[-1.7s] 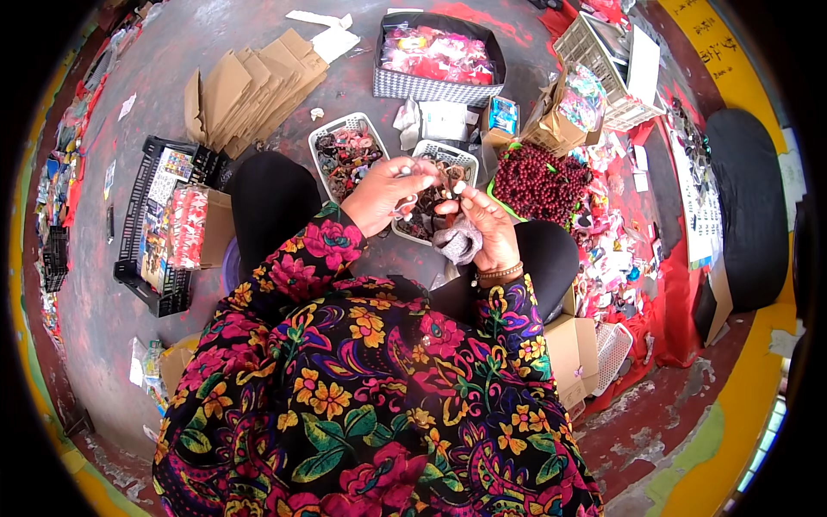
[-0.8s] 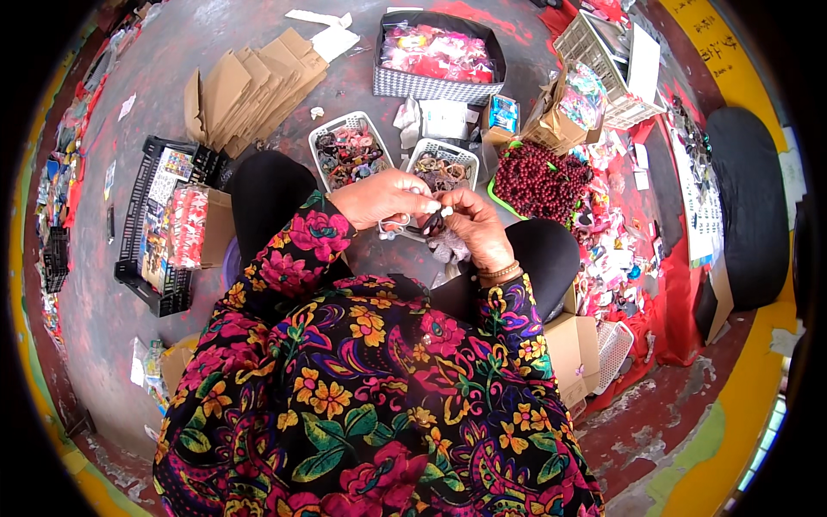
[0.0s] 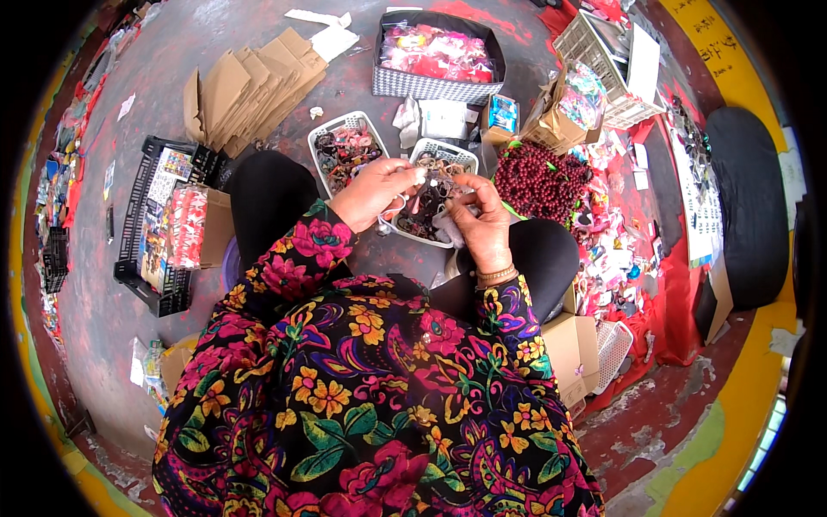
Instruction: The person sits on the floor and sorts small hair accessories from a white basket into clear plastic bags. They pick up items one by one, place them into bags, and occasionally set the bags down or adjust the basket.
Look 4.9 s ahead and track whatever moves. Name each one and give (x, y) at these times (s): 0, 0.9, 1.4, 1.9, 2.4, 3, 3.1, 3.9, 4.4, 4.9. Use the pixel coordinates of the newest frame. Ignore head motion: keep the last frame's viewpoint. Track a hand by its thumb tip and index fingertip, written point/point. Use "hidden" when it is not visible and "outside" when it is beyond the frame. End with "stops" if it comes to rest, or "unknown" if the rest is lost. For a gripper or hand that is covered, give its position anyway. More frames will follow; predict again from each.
mauve-grey cloth: (448, 229) (447, 245) (445, 250) (448, 247) (453, 247) (447, 247) (447, 246) (471, 199) (437, 219) (445, 225)
bunch of thin hair ties with white beads: (424, 189) (423, 198) (430, 207) (427, 199) (429, 202) (427, 201) (425, 197) (415, 205) (413, 226) (421, 233)
left hand: (420, 172)/(422, 183) (425, 181)/(429, 188) (433, 194)/(443, 188) (425, 191)/(438, 179) (421, 186)/(434, 176) (433, 190)/(440, 184) (427, 179)/(433, 179) (420, 188)/(427, 191) (432, 218)/(437, 216) (440, 219)/(445, 222)
right hand: (445, 208)/(452, 188) (438, 212)/(441, 207) (437, 214)/(430, 200) (447, 204)/(440, 199) (466, 193)/(451, 200) (445, 202)/(439, 198) (441, 207)/(435, 200) (498, 181)/(487, 171) (436, 204)/(434, 190) (452, 198)/(450, 204)

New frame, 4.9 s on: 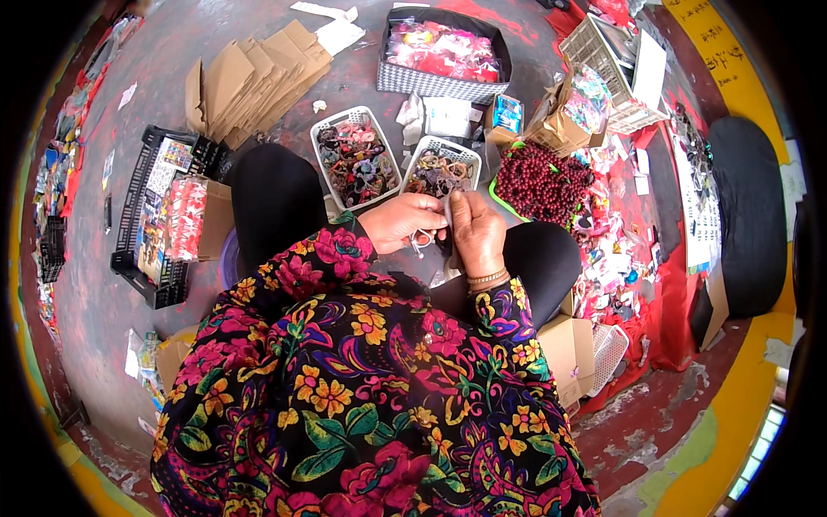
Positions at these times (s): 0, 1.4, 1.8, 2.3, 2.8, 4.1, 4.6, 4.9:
mauve-grey cloth: (448, 226) (446, 201) (454, 227) (453, 240) (460, 222) (447, 233) stops
bunch of thin hair ties with white beads: (424, 234) (429, 210) (434, 213) (427, 242) (397, 170) (417, 212) (402, 218) (390, 222)
left hand: (444, 220)/(449, 224) (435, 217)/(451, 182) (438, 214)/(442, 212) (433, 235)/(432, 243) (390, 142)/(396, 149) (424, 178)/(413, 207) (395, 170)/(371, 203) (378, 180)/(349, 214)
right hand: (457, 199)/(454, 205) (445, 214)/(447, 192) (459, 203)/(466, 193) (451, 204)/(449, 201) (489, 187)/(471, 184) (441, 212)/(446, 199) (445, 214)/(447, 208) (468, 200)/(455, 190)

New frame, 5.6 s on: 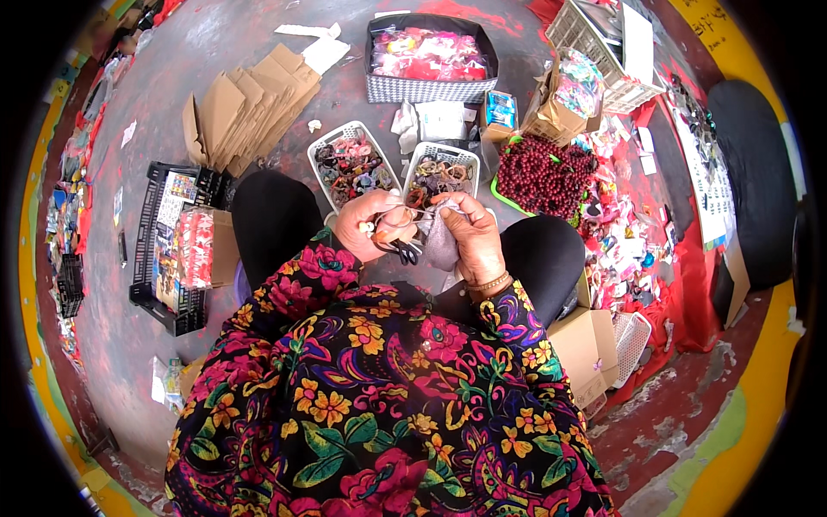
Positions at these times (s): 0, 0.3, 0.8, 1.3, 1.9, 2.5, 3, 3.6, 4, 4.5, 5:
mauve-grey cloth: (441, 240) (442, 243) (442, 245) (458, 215) (439, 235) (455, 239) (528, 220) (510, 218) (498, 217) (477, 219) (467, 222)
bunch of thin hair ties with white beads: (399, 237) (400, 239) (394, 232) (384, 225) (412, 235) (413, 229) (390, 216) (429, 216) hidden hidden hidden
left hand: (392, 196)/(375, 227) (397, 200)/(376, 231) (381, 186)/(366, 218) (379, 179)/(359, 212) (417, 196)/(416, 225) (419, 200)/(412, 223) (390, 188)/(394, 199) (430, 197)/(432, 196) (395, 219)/(394, 218) (360, 203)/(348, 198) (373, 206)/(354, 191)
right hand: (441, 211)/(434, 203) (450, 207)/(440, 200) (446, 215)/(441, 207) (479, 191)/(467, 180) (441, 218)/(437, 200) (481, 196)/(466, 198) (568, 194)/(561, 192) (544, 187)/(535, 183) (533, 185)/(524, 183) (505, 185)/(494, 184) (489, 191)/(478, 193)

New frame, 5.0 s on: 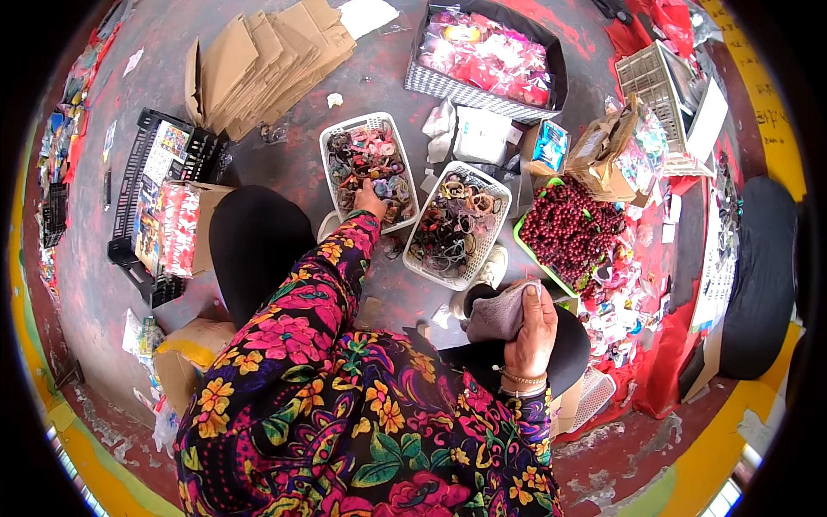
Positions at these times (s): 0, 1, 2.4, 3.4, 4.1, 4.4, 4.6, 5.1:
mauve-grey cloth: (499, 314) (495, 323) (472, 312) (458, 319) (457, 320) (462, 334) stops
lavender scrunchie bunched with dark hair ties: hidden (414, 235) (452, 272) (423, 315) (429, 313) (427, 327) (429, 327) (431, 337)
left hand: (385, 207)/(367, 184) (412, 226)/(428, 212) (402, 282)/(439, 265) (449, 296)/(451, 302) (451, 294)/(448, 302) (453, 307)/(445, 317) (454, 314)/(445, 324) (460, 315)/(447, 329)
right hand: (534, 288)/(521, 283) (533, 292)/(523, 288) (487, 298)/(504, 277) (473, 289)/(474, 272) (467, 299)/(467, 278) (470, 317)/(471, 282) (471, 311)/(474, 282) (487, 310)/(474, 288)

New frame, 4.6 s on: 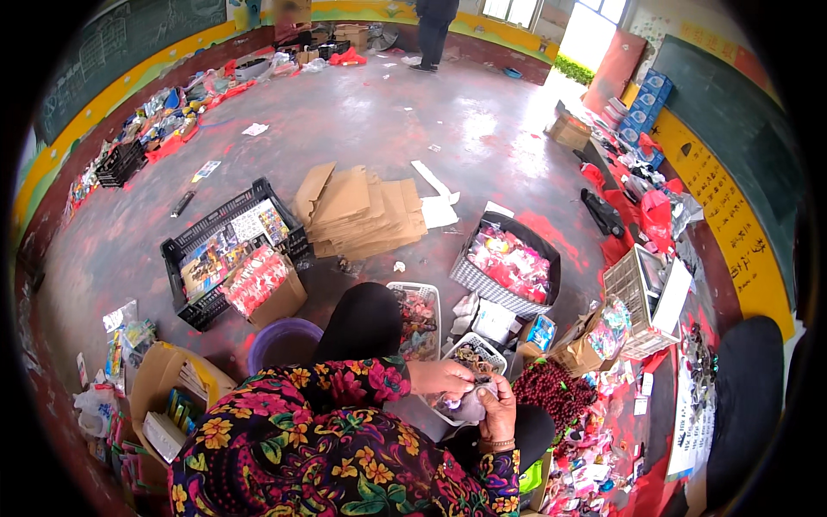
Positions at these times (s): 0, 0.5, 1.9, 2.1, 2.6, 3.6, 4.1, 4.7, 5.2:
mauve-grey cloth: (470, 405) (471, 403) (488, 399) (494, 395) (474, 401) (475, 405) (473, 409) (466, 406) (474, 402)
lavender scrunchie bunched with dark hair ties: (451, 397) (453, 400) (464, 369) (463, 371) (457, 397) (461, 397) (445, 407) (474, 373) (475, 384)
left hand: (470, 388)/(462, 397) (475, 385)/(464, 396) (462, 359)/(469, 361) (460, 367)/(466, 366) (459, 391)/(452, 390) (462, 393)/(458, 391) (458, 404)/(450, 406) (467, 377)/(472, 371) (472, 395)/(475, 388)
right hand: (481, 390)/(485, 374) (491, 388)/(484, 377) (522, 386)/(517, 377) (518, 383)/(517, 375) (470, 392)/(480, 385) (470, 398)/(480, 388) (467, 403)/(475, 395) (485, 386)/(482, 379) (484, 391)/(482, 390)

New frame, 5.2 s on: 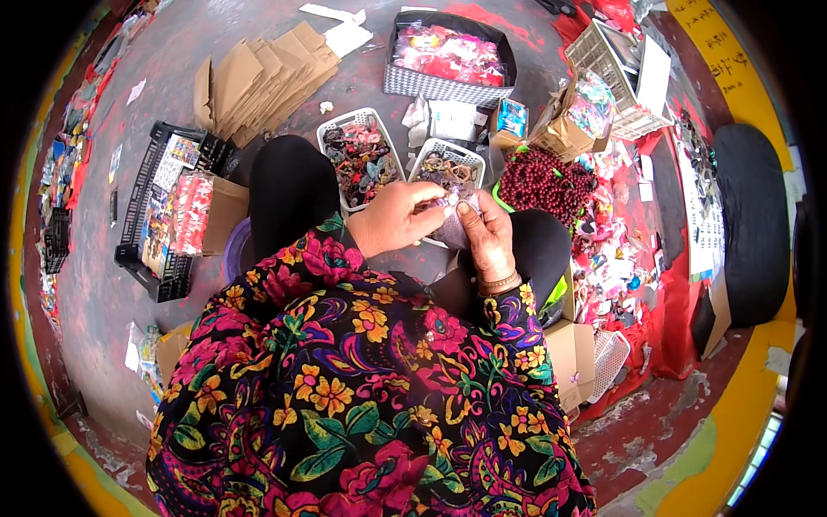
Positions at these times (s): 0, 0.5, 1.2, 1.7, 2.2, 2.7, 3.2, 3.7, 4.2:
mauve-grey cloth: (452, 225) (462, 226) (456, 216) (463, 206) (454, 217) (450, 223) (452, 239) (470, 211) (455, 228)
lavender scrunchie bunched with dark hair ties: (443, 202) (434, 186) (429, 219) (438, 225) (438, 216) (441, 202) (448, 223) (431, 202) (433, 225)
left hand: (444, 217)/(447, 207) (420, 182)/(428, 187) (441, 216)/(435, 215) (446, 224)/(446, 218) (439, 218)/(445, 207) (428, 208)/(443, 195) (441, 224)/(453, 215) (419, 189)/(427, 195) (438, 212)/(439, 222)
right hand: (460, 207)/(456, 206) (491, 198)/(474, 195) (447, 213)/(453, 190) (459, 204)/(460, 199) (464, 203)/(463, 194) (464, 203)/(467, 190) (464, 205)/(466, 196) (496, 191)/(484, 181) (455, 212)/(451, 198)

